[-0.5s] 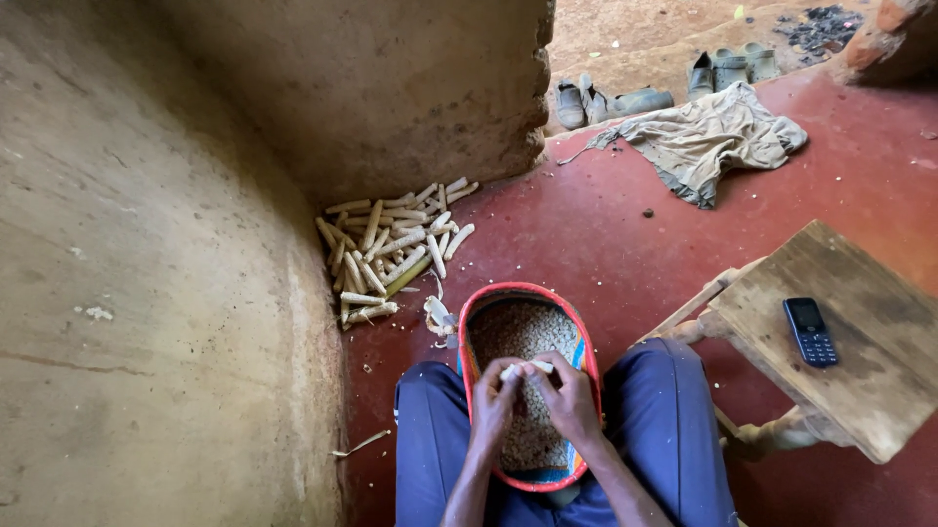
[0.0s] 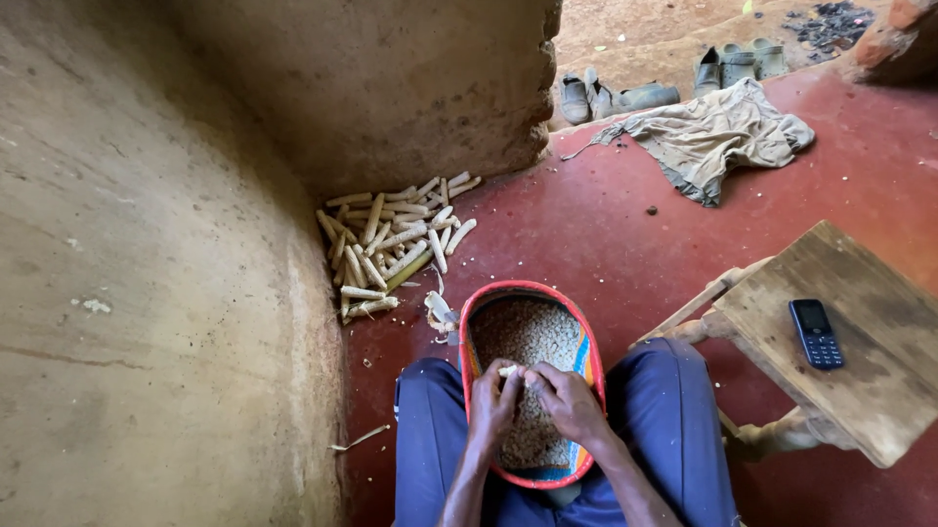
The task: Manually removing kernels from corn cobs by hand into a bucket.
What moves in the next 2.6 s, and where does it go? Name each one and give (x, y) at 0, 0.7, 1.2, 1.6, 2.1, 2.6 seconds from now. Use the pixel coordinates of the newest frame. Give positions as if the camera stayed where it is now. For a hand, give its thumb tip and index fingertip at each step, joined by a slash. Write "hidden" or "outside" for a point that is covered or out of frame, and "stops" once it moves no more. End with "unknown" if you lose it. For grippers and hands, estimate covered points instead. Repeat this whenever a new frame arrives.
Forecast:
right hand: (526, 377)/(527, 387) (527, 376)/(524, 369) (540, 365)/(541, 389) (529, 374)/(526, 376) (532, 369)/(530, 372) (519, 383)/(515, 367)

